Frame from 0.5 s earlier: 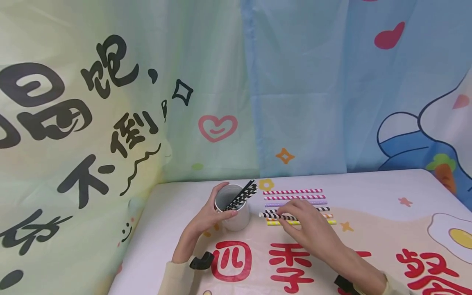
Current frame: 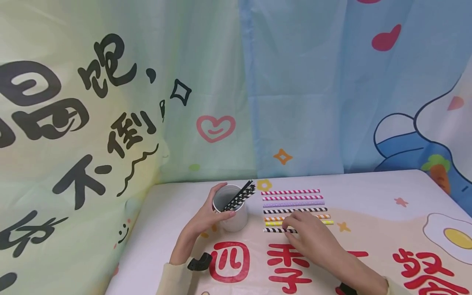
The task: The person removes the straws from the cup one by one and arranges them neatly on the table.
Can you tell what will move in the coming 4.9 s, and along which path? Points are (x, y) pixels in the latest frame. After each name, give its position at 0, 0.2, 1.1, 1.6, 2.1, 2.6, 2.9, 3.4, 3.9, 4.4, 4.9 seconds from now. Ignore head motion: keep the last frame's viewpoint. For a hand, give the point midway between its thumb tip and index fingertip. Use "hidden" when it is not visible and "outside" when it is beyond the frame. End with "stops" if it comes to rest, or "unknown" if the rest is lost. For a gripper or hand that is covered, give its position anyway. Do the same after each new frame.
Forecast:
right hand: (286, 232) (289, 232) (287, 229) (288, 228) (286, 228) (273, 225) (265, 224) (255, 208) (249, 199) (249, 197) (252, 195)

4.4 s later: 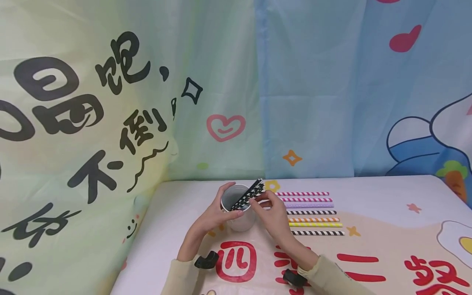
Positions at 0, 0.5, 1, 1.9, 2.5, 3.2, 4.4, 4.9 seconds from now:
black and white wide-striped straw: (250, 196) (250, 199) (259, 195) (273, 194) (282, 192) (306, 194) (321, 194) (339, 191)
right hand: (258, 198) (260, 195) (267, 194) (285, 190) (294, 188) (310, 183) (318, 192) (332, 190)

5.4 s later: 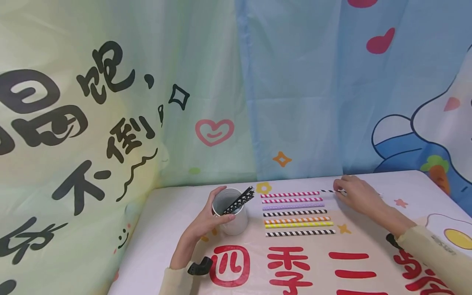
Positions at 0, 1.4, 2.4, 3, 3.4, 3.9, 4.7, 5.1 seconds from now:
right hand: (337, 192) (339, 191) (323, 197) (298, 203) (277, 206) (256, 206) (249, 204) (247, 204)

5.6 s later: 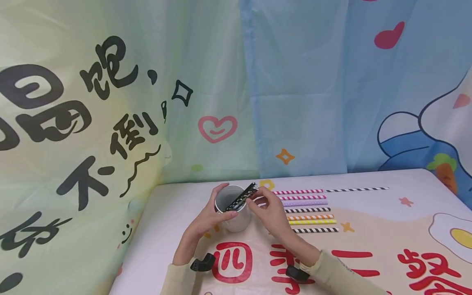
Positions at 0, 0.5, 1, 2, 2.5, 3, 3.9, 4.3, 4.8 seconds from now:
black finely patterned straw: (245, 199) (247, 197) (256, 193) (292, 182) (308, 186) (344, 191) (358, 195) stops
right hand: (253, 198) (257, 193) (266, 189) (299, 176) (306, 183) (337, 190) (345, 196) stops

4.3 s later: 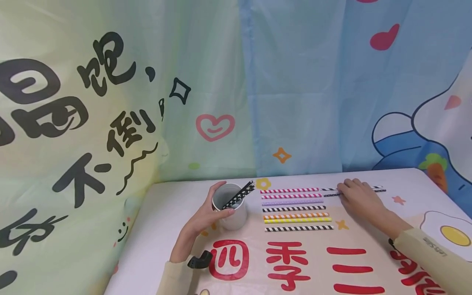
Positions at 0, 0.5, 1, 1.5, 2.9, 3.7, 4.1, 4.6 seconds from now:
right hand: (341, 193) (342, 193) (343, 193) (334, 195) (291, 200) (257, 196) (249, 195) (248, 194)

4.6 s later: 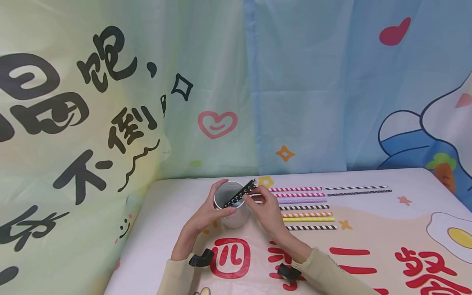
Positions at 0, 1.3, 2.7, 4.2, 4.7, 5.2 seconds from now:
black straw with white spots: (242, 196) (254, 187) (272, 183) (314, 189) (344, 192) (362, 200)
right hand: (250, 193) (265, 183) (285, 178) (315, 182) (335, 190) (348, 200)

